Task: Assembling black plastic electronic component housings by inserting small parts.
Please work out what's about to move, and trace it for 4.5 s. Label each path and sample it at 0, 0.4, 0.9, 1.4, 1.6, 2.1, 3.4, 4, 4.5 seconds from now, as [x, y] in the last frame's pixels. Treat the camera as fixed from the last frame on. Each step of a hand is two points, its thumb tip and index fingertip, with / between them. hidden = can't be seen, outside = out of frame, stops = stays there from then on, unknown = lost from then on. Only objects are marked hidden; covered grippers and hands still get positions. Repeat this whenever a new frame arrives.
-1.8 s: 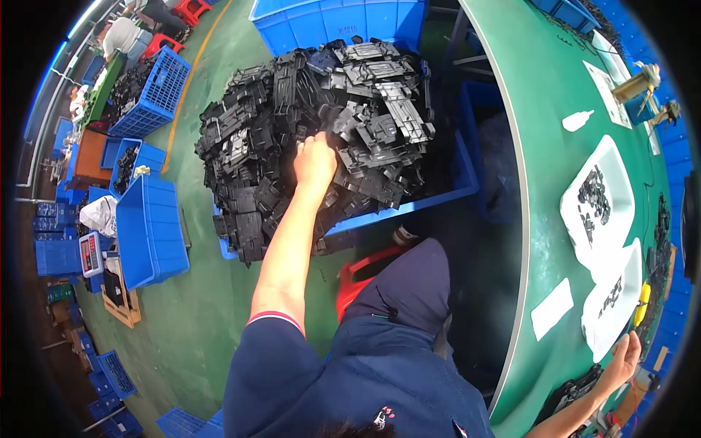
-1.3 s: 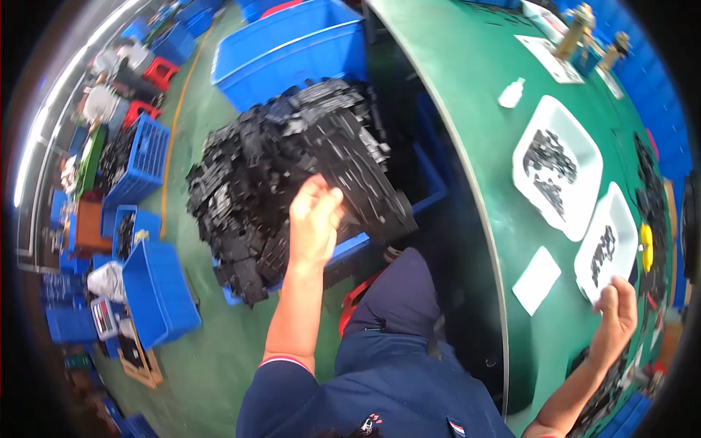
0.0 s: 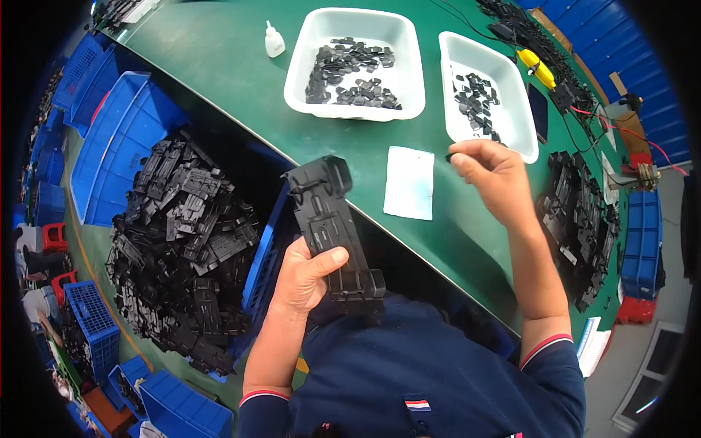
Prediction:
black plastic toy car chassis: [334, 235] [367, 217] [369, 215] [372, 215] [369, 215] [336, 190] [331, 196] [341, 204] [342, 206]
small black plastic insert: [449, 158] [426, 165] [420, 163] [421, 158] [434, 164] [434, 225] [425, 227] hidden hidden
small black plastic insert: hidden hidden hidden hidden hidden hidden hidden [481, 125] [491, 111]
left hand: [345, 252]/[349, 229] [377, 222]/[382, 201] [381, 220]/[386, 201] [384, 221]/[387, 202] [379, 218]/[384, 200] [358, 198]/[361, 169] [377, 228]/[378, 188] [355, 214]/[358, 192] [360, 217]/[363, 195]
right hand: [456, 157]/[452, 151] [431, 164]/[427, 159] [426, 163]/[424, 158] [431, 160]/[428, 152] [444, 174]/[442, 161] [442, 233]/[441, 225] [437, 236]/[428, 224] [484, 128]/[487, 123] [492, 117]/[491, 114]

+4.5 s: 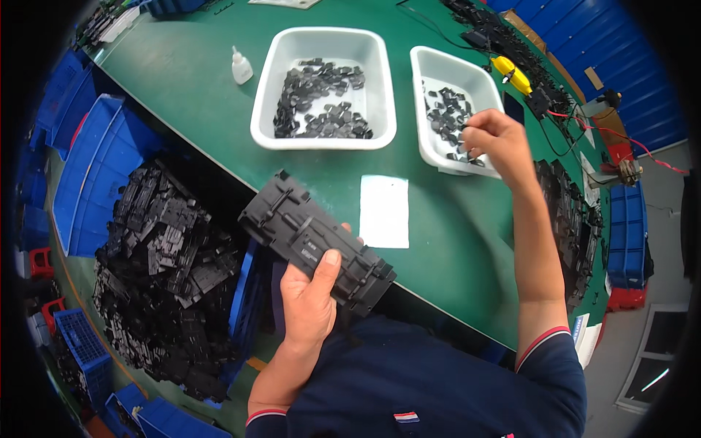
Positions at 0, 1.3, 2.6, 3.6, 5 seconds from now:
black plastic toy car chassis: [315, 243] [346, 247] [320, 222] [317, 219] [337, 250]
small black plastic insert: [464, 128] [408, 206] [395, 281] [385, 279] hidden
left hand: [335, 254]/[335, 230] [359, 250]/[364, 231] [358, 235]/[349, 198] [352, 236]/[342, 201] [354, 261]/[360, 240]
right hand: [466, 135]/[464, 131] [422, 213]/[418, 208] [403, 285]/[400, 289] [395, 286]/[386, 288] [407, 157]/[400, 149]

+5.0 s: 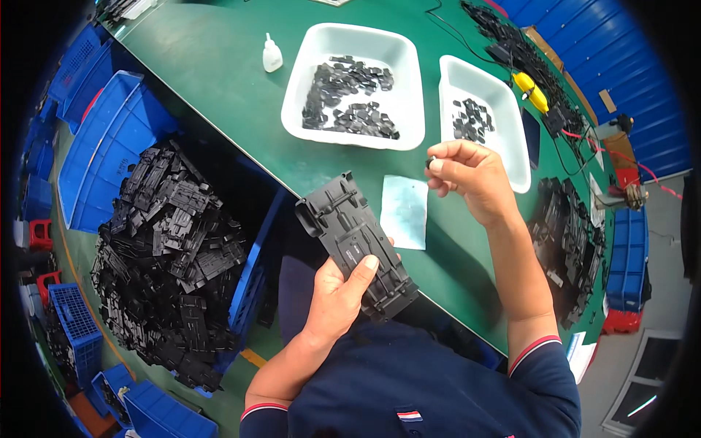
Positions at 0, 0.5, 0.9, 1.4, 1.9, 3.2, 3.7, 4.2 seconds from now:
black plastic toy car chassis: [357, 246] [365, 252] [367, 252] [378, 250] [395, 251] [399, 259] [399, 259] [386, 252]
small black plastic insert: [429, 163] [415, 192] [412, 188] [432, 215] [433, 238] [436, 241] [435, 242] [418, 228]
left hand: [373, 259]/[380, 239] [379, 256]/[383, 237] [381, 256]/[387, 239] [397, 266]/[404, 254] [416, 283]/[416, 275] [417, 290]/[414, 290] [417, 292]/[414, 292] [404, 284]/[405, 276]
right hand: [435, 162]/[428, 154] [419, 193]/[417, 188] [418, 189]/[416, 184] [443, 222]/[436, 218] [439, 246]/[440, 248] [446, 252]/[442, 249] [447, 252]/[441, 252] [432, 243]/[427, 231]

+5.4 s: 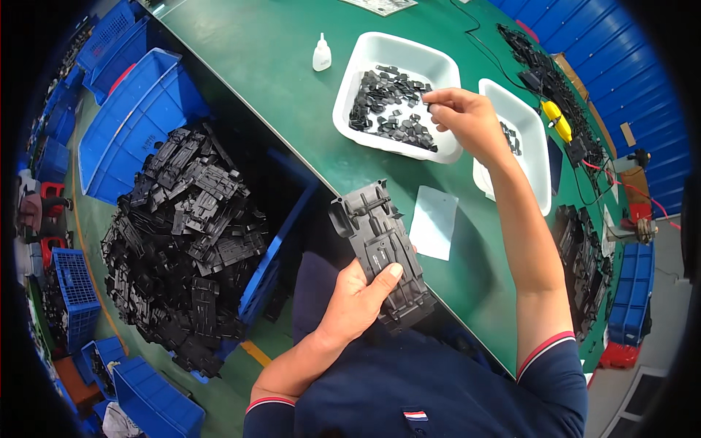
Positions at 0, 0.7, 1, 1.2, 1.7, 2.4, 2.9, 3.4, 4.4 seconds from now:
black plastic toy car chassis: [381, 254] [401, 256] [399, 257] [400, 256] [400, 256] [425, 248] [427, 246] [429, 246] [433, 247]
small black plastic insert: [429, 107] [452, 203] [445, 200] [441, 204] [445, 223] [450, 262] [437, 273] [434, 274] hidden
left hand: [399, 268]/[406, 249] [416, 267]/[422, 254] [413, 265]/[418, 251] [413, 261]/[420, 253] [414, 263]/[420, 256] [443, 289]/[445, 269] [438, 292]/[438, 277] [438, 291]/[435, 281] [435, 294]/[432, 284]
right hand: [435, 110]/[428, 101] [460, 208]/[454, 200] [452, 202]/[447, 193] [450, 204]/[446, 199] [457, 205]/[451, 196] [461, 270]/[457, 268] [446, 284]/[443, 277] [444, 284]/[440, 278] [439, 290]/[438, 276]

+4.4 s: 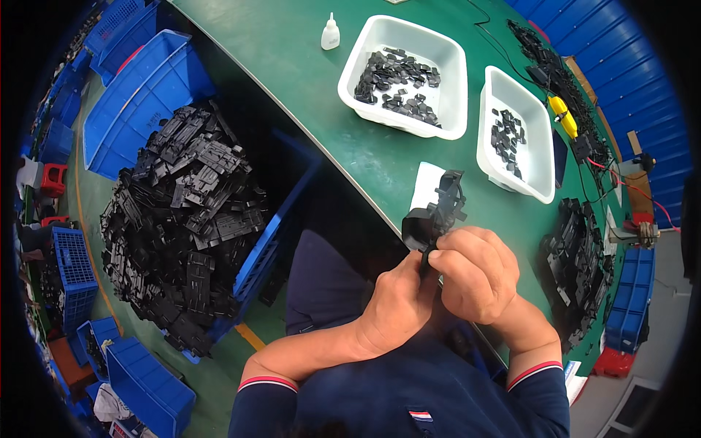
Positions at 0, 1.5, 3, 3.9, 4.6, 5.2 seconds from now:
black plastic toy car chassis: [434, 222] [595, 262] hidden hidden hidden hidden
black plastic toy car chassis: [199, 281] [199, 281] [199, 281] [199, 283] [332, 205] [372, 221]
small black plastic insert: hidden hidden hidden hidden [455, 222] [457, 201]
left hand: [434, 272]/[432, 260] [527, 284]/[524, 269] [277, 282]/[275, 272] [200, 283]/[189, 283] [342, 219]/[335, 192] [393, 232]/[394, 213]
right hand: [438, 263]/[438, 245] [566, 284]/[599, 268] [541, 164]/[538, 159] [569, 146]/[567, 137] [467, 214]/[461, 205] [465, 204]/[459, 198]

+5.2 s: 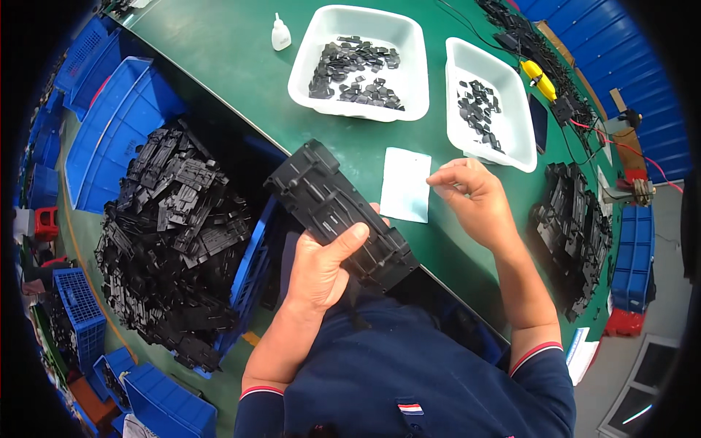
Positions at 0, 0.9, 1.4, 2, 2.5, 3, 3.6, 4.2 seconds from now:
black plastic toy car chassis: [342, 217] [357, 217] [357, 209] [360, 219] [357, 217] [358, 219] [351, 210] [345, 205]
small black plastic insert: [430, 183] [419, 164] [444, 210] [420, 170] [412, 166] [438, 185] [444, 243] [434, 235]
left hand: [363, 225]/[364, 205] [380, 225]/[382, 206] [378, 213]/[383, 193] [378, 220]/[384, 207] [379, 222]/[386, 209] [375, 220]/[383, 206] [380, 219]/[382, 186] [383, 231]/[391, 193]
right hand: [440, 185]/[432, 180] [428, 164]/[425, 158] [450, 216]/[450, 212] [431, 170]/[428, 164] [420, 163]/[420, 157] [447, 194]/[444, 186] [447, 248]/[448, 247] [443, 246]/[438, 239]

